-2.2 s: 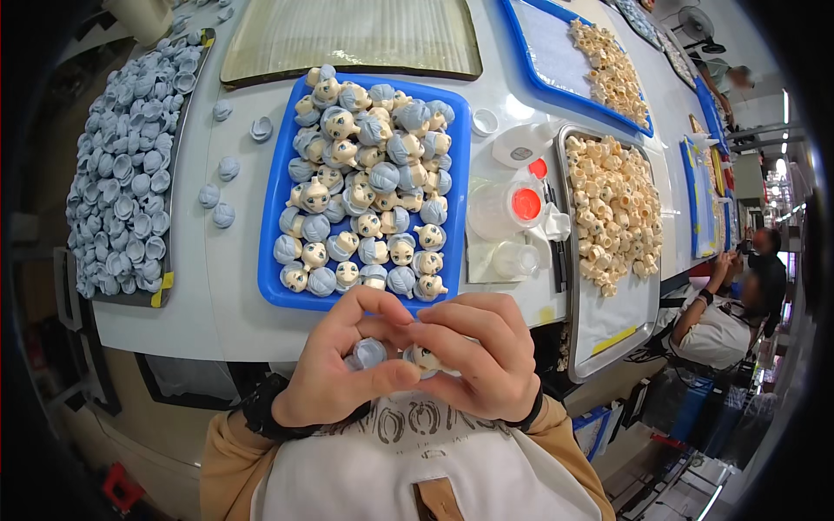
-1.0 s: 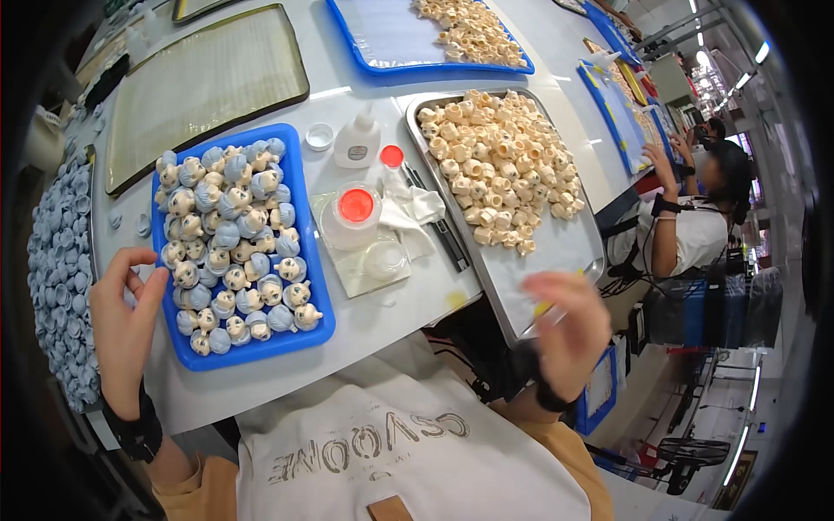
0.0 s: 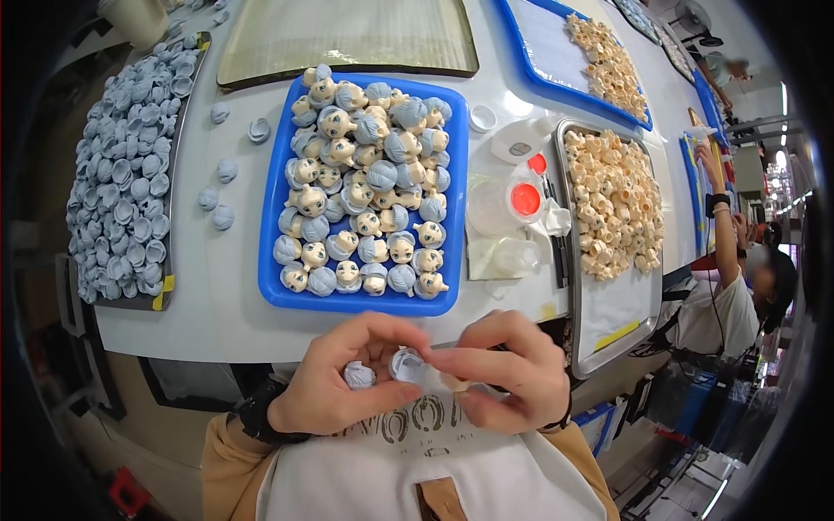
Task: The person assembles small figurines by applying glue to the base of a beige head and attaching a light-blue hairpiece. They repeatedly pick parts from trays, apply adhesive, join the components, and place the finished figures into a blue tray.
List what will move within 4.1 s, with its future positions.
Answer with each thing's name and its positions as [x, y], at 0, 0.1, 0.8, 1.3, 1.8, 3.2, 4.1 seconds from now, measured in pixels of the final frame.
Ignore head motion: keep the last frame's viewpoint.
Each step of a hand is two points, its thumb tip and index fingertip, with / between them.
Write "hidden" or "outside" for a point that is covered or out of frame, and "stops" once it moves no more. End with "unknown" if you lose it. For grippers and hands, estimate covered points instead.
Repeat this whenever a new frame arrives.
beige figurine head: [451, 378] [440, 369] [446, 356] [554, 275] [538, 258] [470, 358] [425, 343]
light-blue hairpiece: [407, 366] [407, 367] [403, 372] [394, 366] [387, 343] [421, 351] [427, 358]
left hand: [415, 390]/[426, 343] [414, 392]/[424, 341] [411, 398]/[423, 350] [401, 381]/[405, 346] [362, 345]/[394, 310] [414, 374]/[418, 323] [413, 352]/[411, 296]
right hand: [461, 390]/[439, 360] [440, 385]/[423, 341] [448, 366]/[447, 329] [553, 294]/[568, 263] [542, 271]/[548, 248] [476, 369]/[485, 335] [415, 367]/[430, 325]

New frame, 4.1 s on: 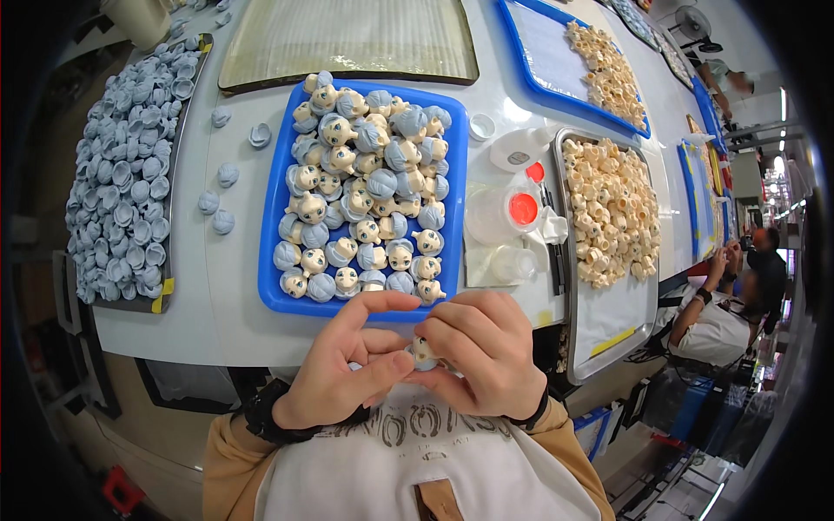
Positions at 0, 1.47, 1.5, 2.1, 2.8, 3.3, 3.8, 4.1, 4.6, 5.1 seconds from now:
beige figurine head: hidden hidden hidden [420, 371] [541, 266] [534, 266] [529, 265] [533, 270] [536, 273] [419, 354]
light-blue hairpiece: [354, 366] [369, 367] [373, 373] [392, 374] [396, 338] [403, 348] [404, 349] [406, 353] [412, 348] [387, 348]
left hand: [412, 358]/[410, 302] [357, 347]/[396, 345] [360, 349]/[402, 355] [397, 375]/[432, 352] [385, 343]/[413, 299] [388, 363]/[414, 322] [390, 372]/[409, 328] [390, 375]/[409, 330] [394, 368]/[407, 324] [381, 370]/[384, 324]
right hand: [413, 372]/[429, 331] [644, 285]/[652, 280] [647, 287]/[655, 284] [408, 394]/[439, 357] [543, 282]/[555, 253] [539, 283]/[544, 260] [534, 280]/[542, 257] [538, 284]/[548, 266] [542, 288]/[552, 270] [431, 374]/[441, 351]

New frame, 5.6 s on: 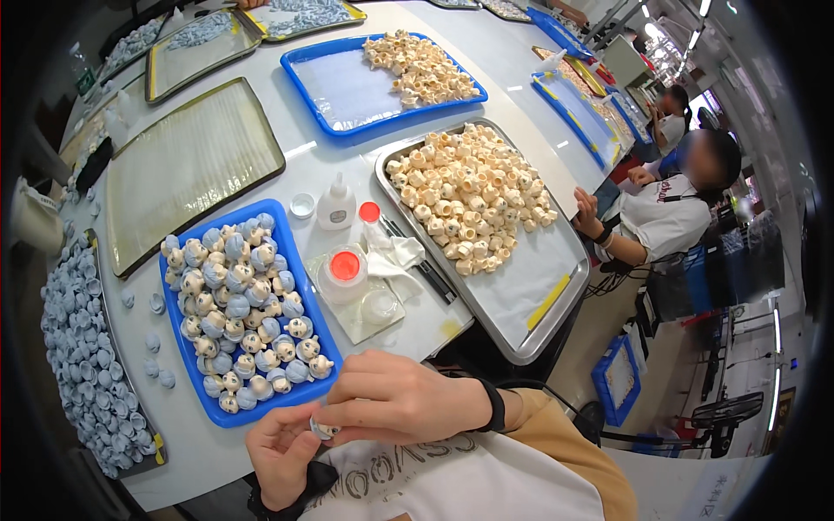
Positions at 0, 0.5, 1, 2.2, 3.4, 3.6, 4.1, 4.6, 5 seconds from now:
blue plastic tray: [248, 313] [248, 313] [248, 313] [271, 361] [505, 146] [507, 133] [557, 110] [530, 107] [556, 86]
pile of blue-haired figurine heads: [242, 310] [242, 310] [242, 310] [258, 363] [514, 138] [516, 123] [562, 107] [545, 103] [563, 108]
light-blue hairpiece: [317, 429] [301, 436] hidden hidden hidden hidden hidden hidden hidden
left hand: [310, 435]/[309, 405] [290, 437]/[283, 392] [214, 472]/[197, 418] outside/[229, 458] [114, 437]/[121, 396] [119, 443]/[125, 397] [116, 435]/[123, 394] stops
right hand: [347, 445]/[323, 416] [314, 459]/[313, 415] [279, 365]/[258, 329] [410, 418]/[351, 353] [587, 201]/[560, 182] [589, 194]/[562, 183] [608, 162]/[584, 151] [570, 130]/[552, 121] [586, 110]/[571, 96]

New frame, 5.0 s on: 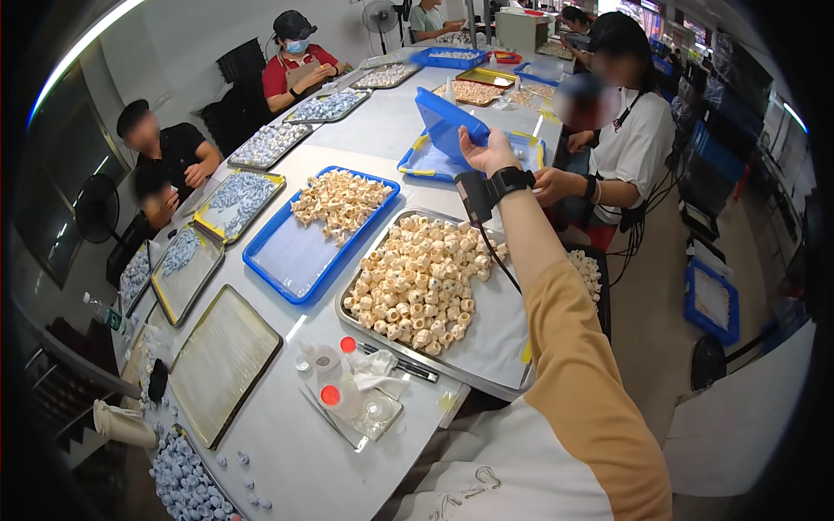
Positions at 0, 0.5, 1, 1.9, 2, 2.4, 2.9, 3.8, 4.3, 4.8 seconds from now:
blue plastic tray: [450, 126] [465, 106] [450, 107] [506, 83] [528, 87] [496, 52] [359, 464] [294, 456] stops
pile of blue-haired figurine heads: [467, 142] [489, 131] stops
handful of loose light-blue hairpieces: [248, 483] [248, 483] [248, 483] [248, 483] [248, 483] [248, 483] [248, 483] [241, 463] [248, 506] [269, 495]
left hand: outside/[233, 518] outside/[234, 518] outside outside outside outside outside/[272, 520] [267, 469]/[224, 449] [274, 480]/[258, 475] [282, 502]/[265, 494]
right hand: [484, 126]/[464, 127] [472, 130]/[456, 130] [458, 138]/[456, 136] [527, 96]/[535, 82] [543, 91]/[551, 77] [525, 81]/[529, 72] [454, 388]/[427, 368] [427, 457]/[396, 432] [423, 454]/[402, 445] [411, 463]/[393, 454]

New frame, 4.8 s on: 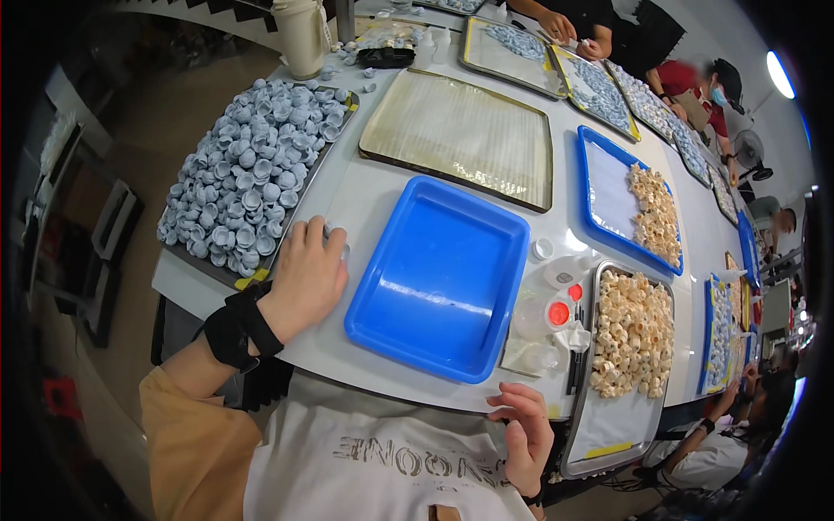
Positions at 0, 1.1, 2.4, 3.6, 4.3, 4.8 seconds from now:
empty yellowish metal tray: [460, 135] [460, 135] [460, 135] [461, 133] [495, 130] [499, 128]
handful of loose light-blue hairpieces: [339, 247] [317, 270] hidden hidden hidden hidden
left hand: [336, 265]/[339, 242] [255, 234]/[224, 176] [260, 170]/[260, 125] [393, 164]/[403, 161] [431, 158]/[447, 154] [421, 144]/[439, 142]
right hand: [512, 423]/[504, 395] [509, 415]/[493, 391] [504, 408]/[494, 386] [493, 415]/[487, 392] [485, 421]/[483, 395] [482, 429]/[480, 404]

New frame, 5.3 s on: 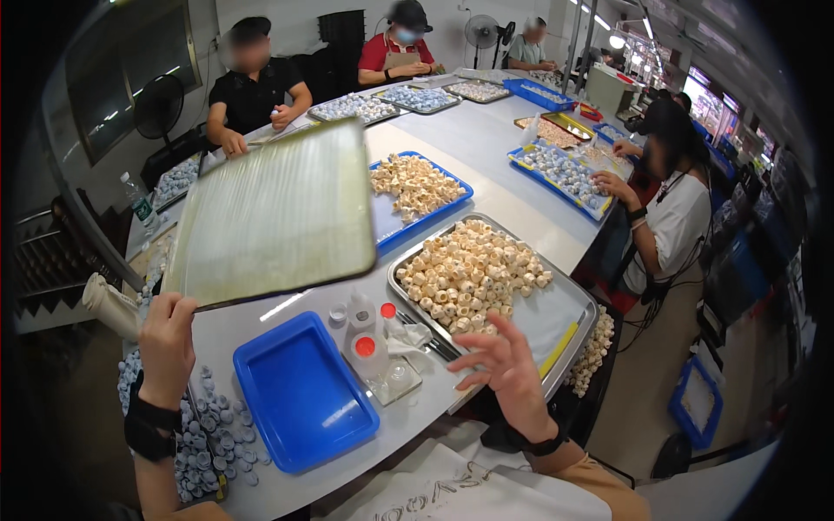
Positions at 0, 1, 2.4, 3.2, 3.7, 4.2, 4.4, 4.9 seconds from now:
empty yellowish metal tray: [274, 215] [596, 204] [549, 219] [506, 240] stops
right hand: [508, 378]/[487, 318] [626, 254]/[635, 238] [588, 261]/[596, 280] [534, 356]/[530, 313] [472, 398]/[468, 368] [459, 402]/[457, 374] [468, 397]/[468, 370] [436, 461]/[409, 452]

